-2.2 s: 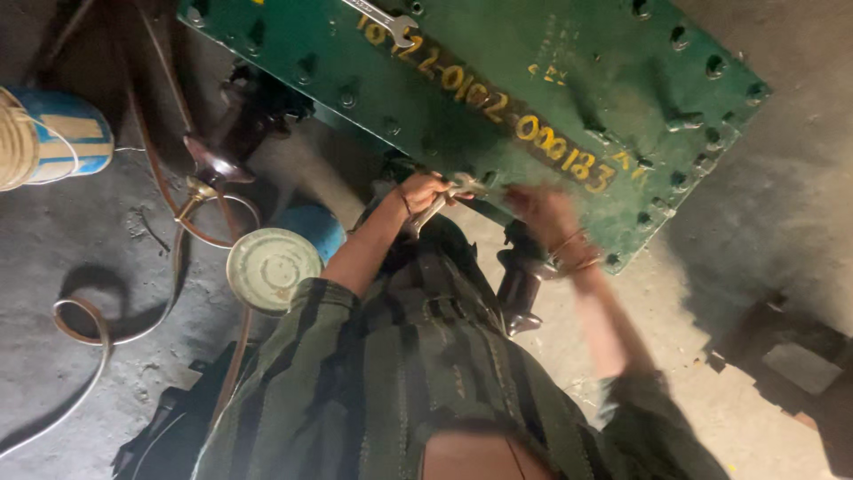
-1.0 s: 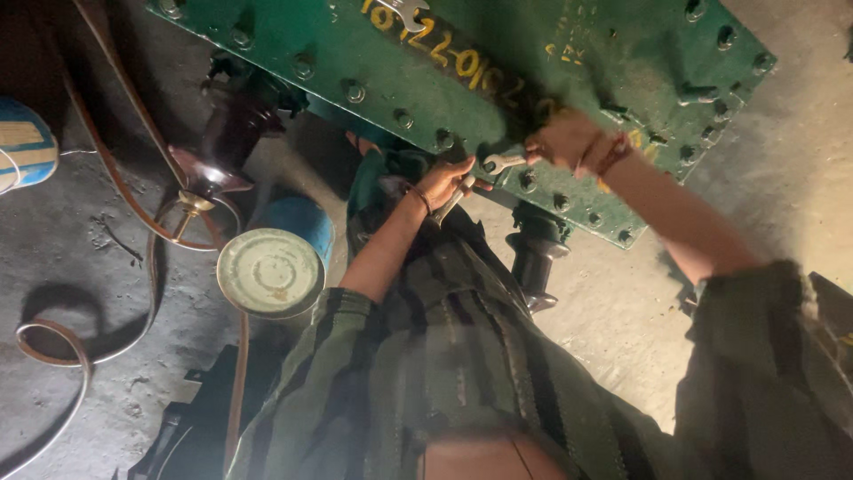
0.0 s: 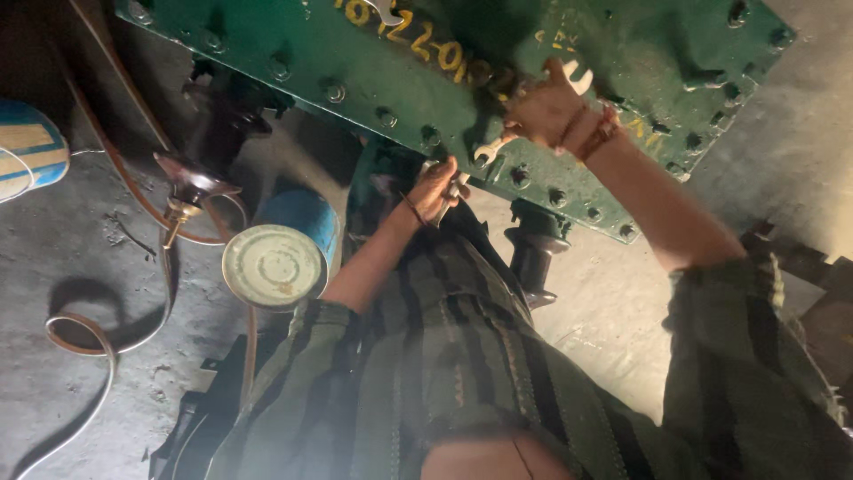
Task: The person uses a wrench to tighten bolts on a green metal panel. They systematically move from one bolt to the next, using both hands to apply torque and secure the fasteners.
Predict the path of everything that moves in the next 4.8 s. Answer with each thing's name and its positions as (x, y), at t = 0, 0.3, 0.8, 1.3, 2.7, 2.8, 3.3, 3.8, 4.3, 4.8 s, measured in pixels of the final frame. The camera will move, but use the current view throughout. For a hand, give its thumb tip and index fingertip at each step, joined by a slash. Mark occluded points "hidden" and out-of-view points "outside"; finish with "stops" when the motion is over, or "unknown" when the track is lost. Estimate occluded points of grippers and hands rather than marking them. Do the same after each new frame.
large steel open-end wrench: (530, 117) (492, 101) (458, 211) (510, 115) (519, 201) (519, 164) (506, 169) (513, 161) (498, 222) (520, 179)
small steel open-end wrench: (445, 203) (443, 195) (439, 204) (430, 206) (420, 207) (419, 196) hidden hidden hidden hidden
left hand: (450, 159)/(460, 168) (451, 160)/(457, 172) (444, 155)/(460, 163) (466, 167)/(459, 185) (454, 197)/(457, 195) (458, 192)/(455, 188) (469, 168)/(467, 169) (441, 153)/(461, 158) (431, 199)/(438, 213) (462, 191)/(462, 195)
right hand: (512, 133)/(517, 129) (497, 131)/(501, 129) (466, 186)/(460, 198) (490, 137)/(485, 126) (510, 186)/(511, 190) (515, 156)/(531, 171) (492, 167)/(520, 177) (521, 155)/(533, 179) (501, 220)/(507, 226) (512, 178)/(543, 190)

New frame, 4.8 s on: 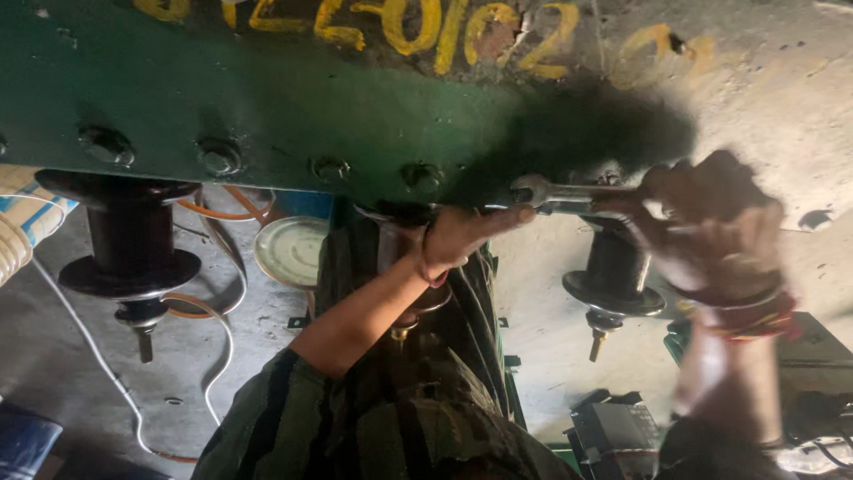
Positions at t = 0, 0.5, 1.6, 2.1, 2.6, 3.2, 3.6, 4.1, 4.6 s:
large steel open-end wrench: (616, 197) (624, 192) (588, 256) (640, 208) (629, 184) (618, 211) (666, 192) (664, 149) (677, 109)
left hand: (516, 213)/(518, 204) (525, 175)/(527, 175) (475, 197)/(492, 190) (515, 222)/(521, 217) (501, 179)/(498, 172) (492, 109)/(537, 100) (488, 182)/(503, 183) (549, 184)/(545, 171) (579, 118)/(578, 112)
right hand: (600, 205)/(662, 208) (624, 201)/(669, 198) (594, 252)/(617, 270) (617, 208)/(693, 200) (639, 167)/(671, 195) (597, 207)/(626, 239) (658, 201)/(701, 202) (649, 163)/(718, 151) (694, 112)/(729, 124)

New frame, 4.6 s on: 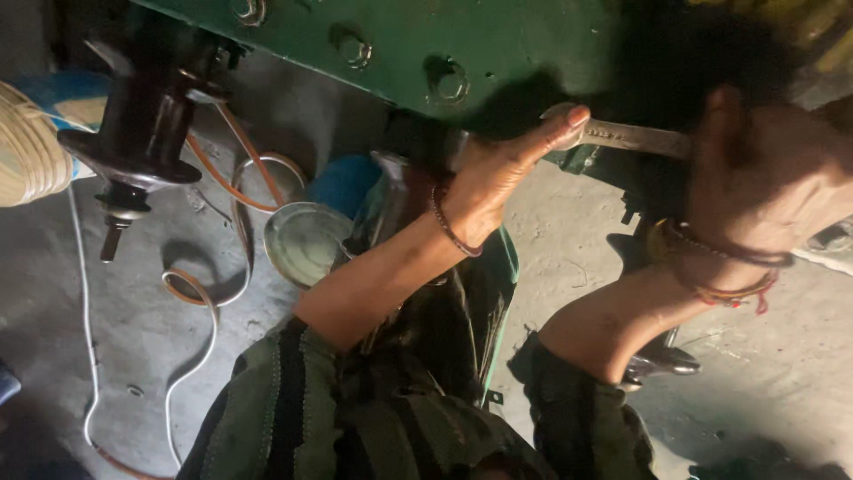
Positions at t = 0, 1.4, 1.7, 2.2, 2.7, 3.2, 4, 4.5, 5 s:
large steel open-end wrench: (673, 143) (599, 292) (396, 228) (471, 245) outside (687, 84) (624, 108) (674, 73) (669, 102)
small steel open-end wrench: hidden (461, 157) (454, 128) (531, 193) (521, 156) (499, 160) (494, 182) (526, 167) (518, 172)
left hand: (558, 123)/(568, 125) (485, 114)/(493, 118) (439, 152)/(444, 142) (524, 212)/(519, 206) (523, 168)/(526, 158) (532, 114)/(535, 105) (508, 124)/(523, 91) (536, 111)/(560, 98) (549, 114)/(568, 112)
right hand: (690, 148)/(726, 170) (598, 299)/(658, 315) (483, 282)/(491, 272) (523, 312)/(518, 283) outside (694, 92)/(705, 79) (636, 116)/(645, 103) (672, 72)/(690, 61) (664, 107)/(666, 103)

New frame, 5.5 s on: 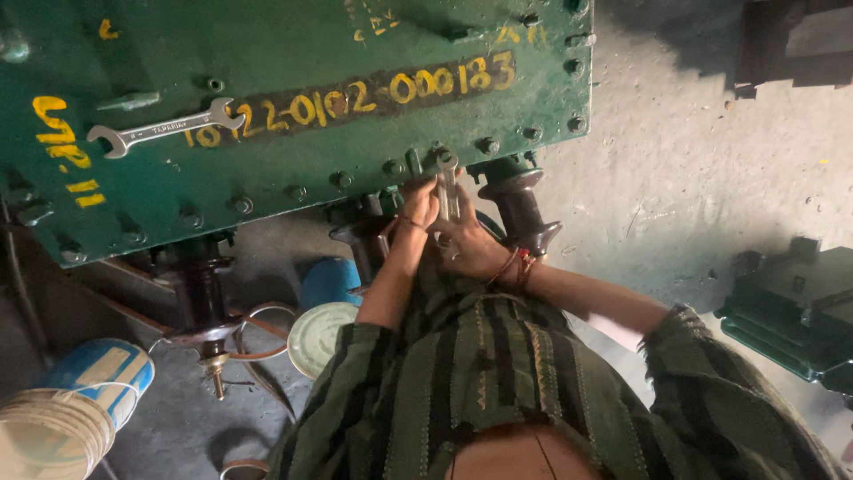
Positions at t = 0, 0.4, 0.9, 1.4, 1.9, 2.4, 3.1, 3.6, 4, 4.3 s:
large steel open-end wrench: (449, 203) (428, 195) (460, 106) (452, 194) (432, 101) (488, 181) (471, 202) (534, 177) (494, 117) (493, 127)
small steel open-end wrench: (441, 213) hidden hidden hidden hidden (459, 196) hidden hidden hidden hidden
left hand: (437, 173)/(443, 156) (440, 182)/(441, 169) (432, 147)/(428, 149) (424, 156)/(432, 153) (453, 154)/(457, 152) (440, 161)/(448, 164) (455, 181)/(465, 170) (488, 203)/(483, 196) (457, 182)/(476, 169) (471, 156)/(458, 154)
right hand: (447, 258)/(430, 225) (400, 236)/(392, 216) (455, 86)/(473, 77) (458, 230)/(442, 225) (414, 76)/(412, 69) (509, 215)/(490, 189) (480, 204)/(479, 216) (547, 176)/(539, 182) (497, 120)/(509, 113) (488, 124)/(512, 116)

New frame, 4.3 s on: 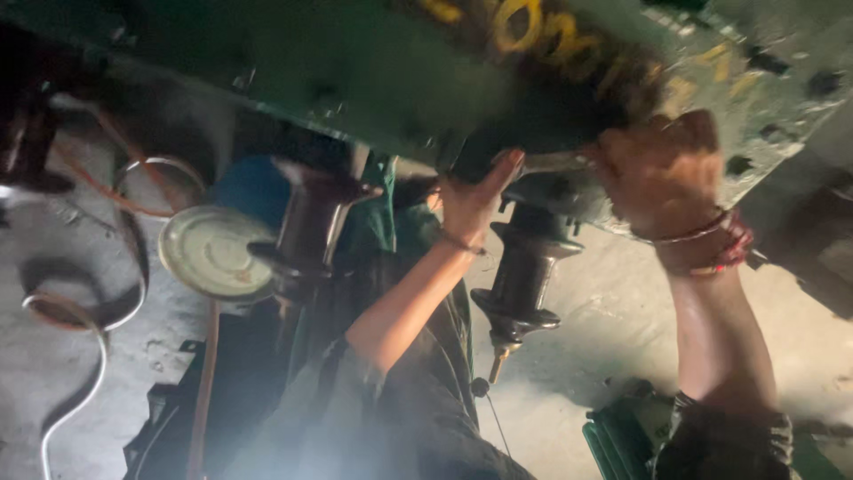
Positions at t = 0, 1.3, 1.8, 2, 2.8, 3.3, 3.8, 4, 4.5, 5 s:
large steel open-end wrench: (586, 160) (609, 158) (555, 127) (545, 183) (613, 157) (588, 113) (605, 155) (603, 152) (584, 74) (599, 95)
left hand: (519, 163)/(500, 139) (468, 138)/(524, 136) (504, 56)/(515, 40) (519, 111)/(520, 90) (505, 133)/(533, 120) (471, 60)/(544, 34) (500, 185)/(498, 148) (498, 164)/(512, 149) (452, 71)/(511, 51) (485, 37)/(525, 17)
right hand: (584, 153)/(621, 163) (602, 155)/(645, 173) (564, 151)/(582, 181) (538, 213)/(552, 227) (620, 151)/(668, 174) (594, 145)/(612, 177) (601, 168)/(678, 166) (592, 161)/(664, 154) (591, 109)/(661, 97) (599, 108)/(629, 147)

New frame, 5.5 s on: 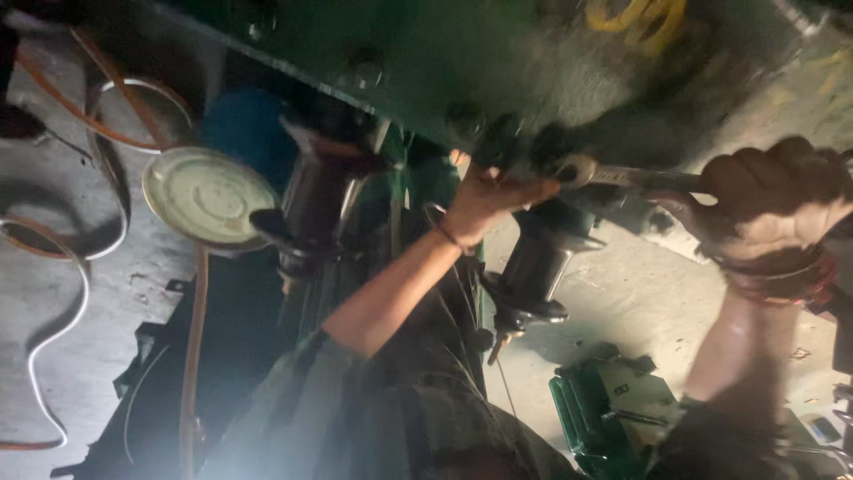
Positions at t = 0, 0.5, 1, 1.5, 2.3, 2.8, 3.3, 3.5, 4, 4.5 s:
large steel open-end wrench: (660, 180) (645, 143) (655, 116) (691, 149) (564, 234) (523, 152) (567, 137) (534, 176) (470, 115) (810, 251)
small steel open-end wrench: hidden hidden hidden (520, 166) (517, 191) (524, 203) (461, 152) (469, 139) hidden hidden
left hand: (547, 189)/(536, 148) (494, 125)/(541, 131) (552, 114)/(547, 101) (516, 164)/(526, 154) (537, 144)/(552, 122) (551, 164)/(569, 139) (495, 108)/(486, 113) (481, 111)/(471, 85) (545, 121)/(526, 96) (482, 153)/(483, 133)
right hand: (652, 194)/(727, 202) (628, 153)/(703, 140) (620, 137)/(696, 115) (691, 174)/(735, 158) (538, 277)/(556, 254) (457, 122)/(458, 117) (611, 151)/(640, 100) (551, 229)/(528, 219) (363, 87)/(365, 78) (747, 234)/(733, 179)

